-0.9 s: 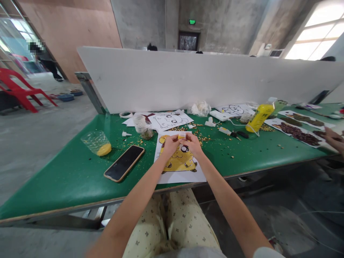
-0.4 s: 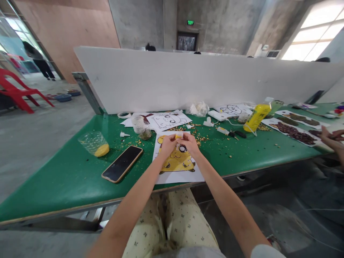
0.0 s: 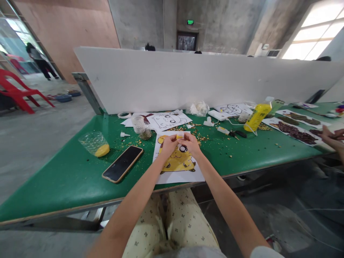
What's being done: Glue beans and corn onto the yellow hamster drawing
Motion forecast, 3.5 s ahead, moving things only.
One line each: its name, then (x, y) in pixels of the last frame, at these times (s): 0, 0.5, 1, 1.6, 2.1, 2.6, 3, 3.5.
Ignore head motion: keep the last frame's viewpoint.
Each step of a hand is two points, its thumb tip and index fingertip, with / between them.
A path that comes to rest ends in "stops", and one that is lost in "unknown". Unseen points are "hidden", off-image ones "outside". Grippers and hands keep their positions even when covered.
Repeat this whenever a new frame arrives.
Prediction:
small glue bottle with white cap: (180, 138) (180, 137) (180, 137) (180, 136) (184, 132) (182, 138) (179, 140) (197, 131)
left hand: (181, 139)/(183, 140) (180, 139)/(182, 140) (181, 139)/(183, 140) (180, 138)/(182, 138) (184, 142)/(183, 133) (173, 137)/(173, 133) (168, 137)/(169, 133) (169, 136)/(170, 133)
right hand: (178, 140)/(179, 137) (177, 140)/(178, 137) (178, 140)/(179, 138) (178, 138)/(178, 135) (183, 133)/(183, 131) (179, 138)/(181, 134) (177, 140)/(178, 137) (197, 128)/(197, 133)

